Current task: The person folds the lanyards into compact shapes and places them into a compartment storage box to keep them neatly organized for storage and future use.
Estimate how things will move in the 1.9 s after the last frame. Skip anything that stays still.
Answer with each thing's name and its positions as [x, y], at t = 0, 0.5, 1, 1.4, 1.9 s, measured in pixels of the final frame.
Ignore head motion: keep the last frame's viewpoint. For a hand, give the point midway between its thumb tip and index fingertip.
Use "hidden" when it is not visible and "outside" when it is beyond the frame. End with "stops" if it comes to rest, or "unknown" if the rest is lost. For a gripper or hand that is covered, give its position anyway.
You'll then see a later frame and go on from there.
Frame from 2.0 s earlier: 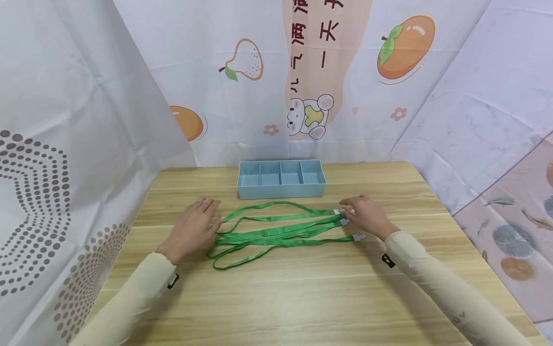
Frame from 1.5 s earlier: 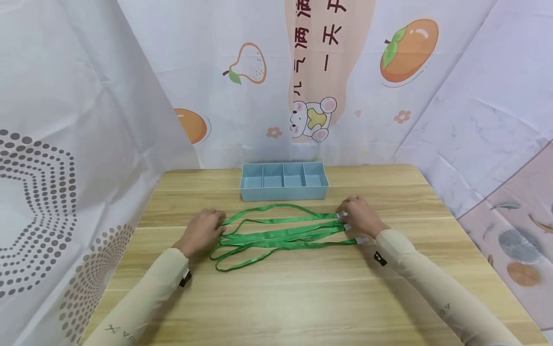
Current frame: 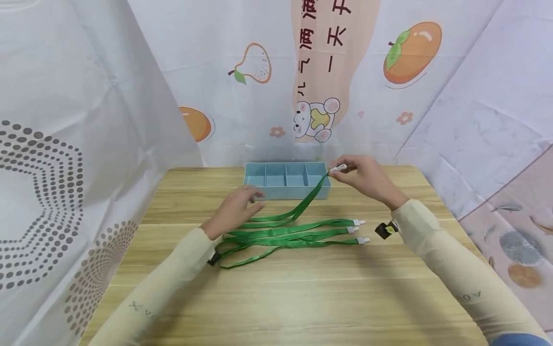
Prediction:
green lanyard with white clip: [294, 213] [299, 209] [301, 207] [311, 194] [313, 177]
left hand: [263, 202] [307, 176] [308, 179] [311, 190] [313, 198]
right hand: [329, 174] [313, 161] [310, 153] [312, 133] [318, 105]

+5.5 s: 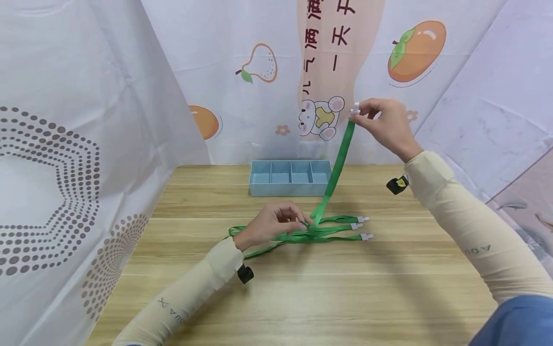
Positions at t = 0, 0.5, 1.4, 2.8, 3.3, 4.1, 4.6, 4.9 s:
green lanyard with white clip: hidden [344, 183] [338, 202] [316, 200] [314, 201] [312, 199] [322, 200] [320, 191]

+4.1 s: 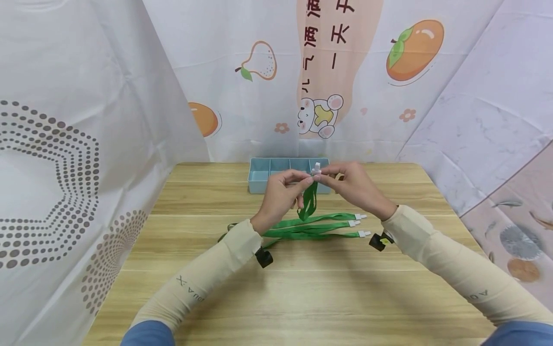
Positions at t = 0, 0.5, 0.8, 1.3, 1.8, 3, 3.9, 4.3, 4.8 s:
green lanyard with white clip: [310, 196] [320, 197] [318, 188] [319, 184] [323, 185] [326, 176] [320, 174] [318, 174] [313, 174]
left hand: [311, 179] [314, 187] [315, 201] [312, 204] [313, 227] [304, 205] [301, 210] [301, 208] [291, 198]
right hand: [313, 179] [319, 173] [321, 164] [324, 156] [330, 150] [343, 143] [337, 143] [337, 139] [333, 148]

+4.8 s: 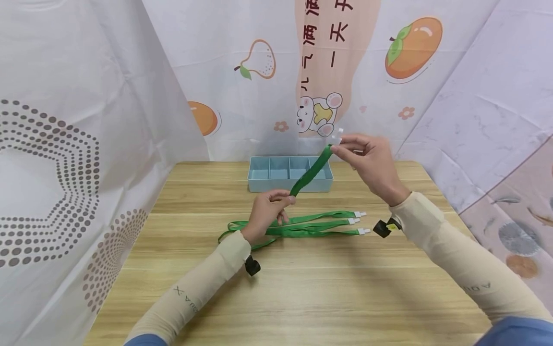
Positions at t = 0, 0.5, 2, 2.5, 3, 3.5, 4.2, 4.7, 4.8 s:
green lanyard with white clip: [312, 172] [298, 189] [296, 205] [303, 203] [303, 203] [304, 205] [306, 196] [308, 200] [307, 202]
left hand: [291, 196] [278, 177] [293, 188] [302, 192] [299, 193] [304, 210] [295, 204] [305, 198] [307, 199]
right hand: [332, 146] [313, 190] [300, 208] [305, 196] [307, 192] [309, 194] [319, 184] [312, 190] [311, 192]

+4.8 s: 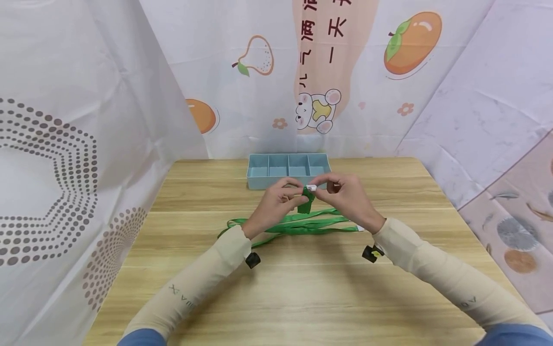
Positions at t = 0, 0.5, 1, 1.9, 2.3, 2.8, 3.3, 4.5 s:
left hand: [306, 197] [309, 206] [306, 200] [301, 203] [296, 199] [300, 202] [298, 209] [300, 200]
right hand: [310, 189] [308, 191] [308, 190] [301, 214] [300, 217] [304, 198] [304, 202] [301, 202]

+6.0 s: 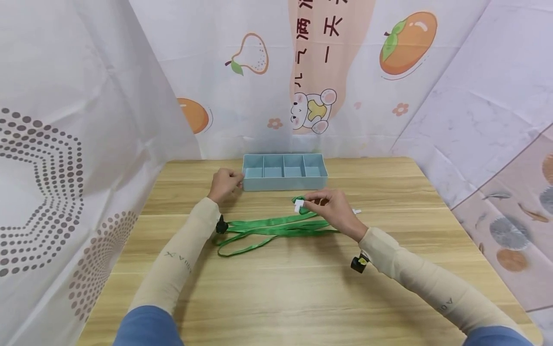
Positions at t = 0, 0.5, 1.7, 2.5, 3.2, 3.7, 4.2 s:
green lanyard with white clip: [301, 205] [300, 199] [314, 173] [316, 165] [314, 167] [312, 170] [311, 171]
right hand: [303, 204] [300, 196] [315, 169] [317, 162] [318, 166] [317, 170] [312, 171]

